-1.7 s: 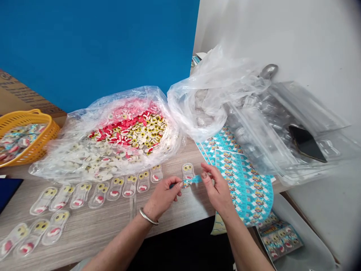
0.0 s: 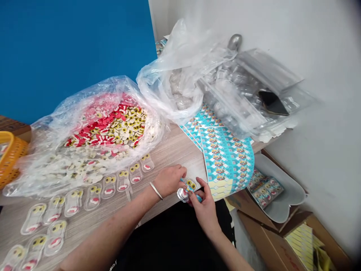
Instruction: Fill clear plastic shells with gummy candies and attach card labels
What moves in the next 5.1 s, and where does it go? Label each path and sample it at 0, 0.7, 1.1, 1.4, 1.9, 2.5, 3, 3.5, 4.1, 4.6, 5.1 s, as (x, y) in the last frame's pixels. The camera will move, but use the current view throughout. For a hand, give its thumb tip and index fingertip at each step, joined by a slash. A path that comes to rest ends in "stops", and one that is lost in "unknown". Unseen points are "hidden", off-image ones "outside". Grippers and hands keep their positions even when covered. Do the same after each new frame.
clear shell with gummy face candies: (187, 190) (197, 189) (178, 176) (191, 184) (187, 176) (189, 181) (175, 177) hidden hidden hidden hidden
blue printed label strip: (190, 190) (197, 187) (181, 176) (190, 185) (187, 178) (188, 182) (173, 177) hidden hidden hidden hidden
sheet of blue labels with yellow backing: (225, 162) (225, 162) (225, 162) (225, 162) (225, 162) (225, 162) (225, 162) (225, 162) (225, 159) (216, 159) (216, 153)
left hand: (186, 186)/(184, 179) (195, 185)/(190, 176) (180, 175)/(177, 175) (192, 185)/(192, 181) (189, 176)/(187, 174) (186, 178)/(187, 177) (172, 184)/(174, 183) outside (213, 161)/(210, 159) (196, 169)/(191, 170) (198, 167)/(197, 168)
right hand: (191, 191)/(197, 179) (200, 190)/(206, 171) (198, 182)/(196, 181) (194, 185)/(194, 189) (195, 173)/(192, 171) (194, 180)/(191, 182) (175, 178)/(175, 175) (216, 158)/(215, 154) (223, 157)/(221, 148) (197, 168)/(194, 166) (198, 166)/(193, 167)

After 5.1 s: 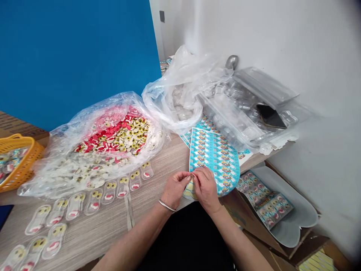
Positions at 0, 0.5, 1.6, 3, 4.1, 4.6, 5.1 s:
clear shell with gummy face candies: (147, 170) (147, 170) (147, 170) (147, 170) (152, 192) (152, 189) (155, 189)
blue printed label strip: hidden (196, 175) (188, 183) (213, 171) (142, 186) (154, 196) (155, 188)
sheet of blue labels with yellow backing: (212, 163) (209, 165) (204, 169) (209, 176) stops
left hand: (194, 177)/(194, 177) (193, 176)/(192, 176) (184, 190)/(184, 186) (190, 190)/(193, 186) (133, 193)/(138, 200) (149, 198)/(152, 197) (149, 190)/(148, 189)
right hand: (194, 176)/(190, 176) (193, 176)/(189, 176) (187, 184)/(184, 183) (219, 172)/(217, 172) (160, 186)/(157, 184) (159, 191)/(158, 188) (161, 183)/(159, 179)

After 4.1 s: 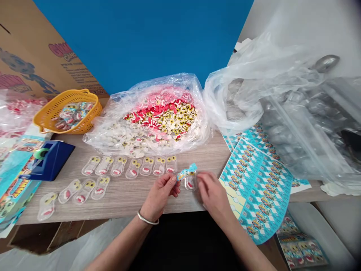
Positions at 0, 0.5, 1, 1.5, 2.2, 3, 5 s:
clear shell with gummy face candies: (190, 181) (191, 179) (190, 179) (172, 199) (153, 221) (197, 205) (65, 104)
blue printed label strip: (186, 173) (192, 187) (190, 179) (171, 197) (153, 218) (196, 202) hidden
left hand: (178, 177)/(178, 185) (187, 186)/(188, 187) (184, 177)/(183, 176) (159, 209)/(151, 197) (150, 216)/(153, 217) (197, 199)/(197, 198) (122, 108)/(124, 115)
right hand: (201, 180)/(196, 176) (198, 184)/(197, 180) (196, 176)/(194, 170) (178, 195)/(179, 191) (159, 213)/(161, 205) (203, 207)/(196, 204) (254, 178)/(249, 175)

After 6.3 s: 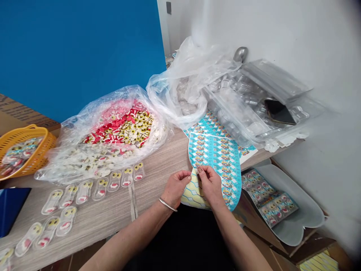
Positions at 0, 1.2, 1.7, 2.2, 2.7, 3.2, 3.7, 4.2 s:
clear shell with gummy face candies: (139, 172) (139, 172) (140, 187) (140, 187) (143, 187) (134, 212) (119, 234) (121, 206)
blue printed label strip: (200, 168) (99, 182) (115, 183) (140, 199) (143, 187) (133, 212) (117, 237) (121, 205)
left hand: (193, 177)/(193, 177) (103, 185)/(110, 185) (114, 189)/(121, 195) (137, 201)/(139, 197) (137, 187)/(138, 186) (124, 222)/(122, 235) (116, 232)/(122, 234) (116, 207)/(120, 204)
right hand: (200, 169)/(197, 172) (139, 177)/(136, 171) (146, 184)/(146, 179) (148, 192)/(145, 188) (150, 182)/(148, 178) (141, 205)/(140, 202) (126, 223)/(124, 217) (127, 198)/(136, 201)

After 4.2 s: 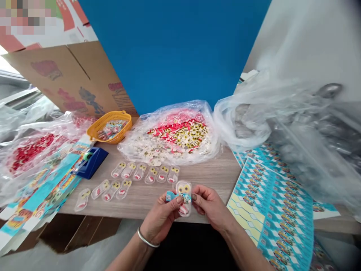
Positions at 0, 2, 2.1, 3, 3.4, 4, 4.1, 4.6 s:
clear shell with gummy face candies: (183, 199) (115, 122) hidden hidden hidden hidden hidden hidden
blue printed label strip: hidden hidden hidden hidden (256, 197) (270, 192) (239, 185) (135, 172)
sheet of blue labels with yellow backing: (272, 213) (272, 213) (262, 211) (269, 212) (267, 210) (274, 215) stops
left hand: (182, 198)/(181, 197) (142, 126)/(144, 128) (176, 148)/(175, 144) (247, 201)/(246, 200) (237, 197)/(240, 192) (250, 194)/(259, 204) (230, 187)/(236, 194) (134, 178)/(135, 181)

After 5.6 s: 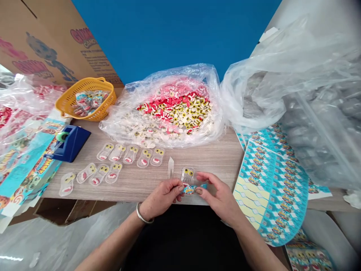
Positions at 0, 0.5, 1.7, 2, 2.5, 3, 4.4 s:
clear shell with gummy face candies: (187, 177) (187, 178) (147, 207) (158, 196) (187, 197) (190, 180) hidden
blue printed label strip: (190, 189) (187, 178) (146, 207) (156, 194) (184, 196) (188, 183) hidden
left hand: (186, 186)/(184, 196) (182, 175)/(180, 166) (148, 206)/(149, 207) (158, 195)/(159, 194) (187, 199)/(190, 198) (190, 182)/(184, 178) (129, 100)/(123, 95)
right hand: (200, 186)/(198, 175) (194, 177)/(194, 173) (158, 201)/(161, 193) (169, 191)/(173, 194) (188, 199)/(187, 190) (195, 181)/(193, 179) (273, 181)/(271, 178)

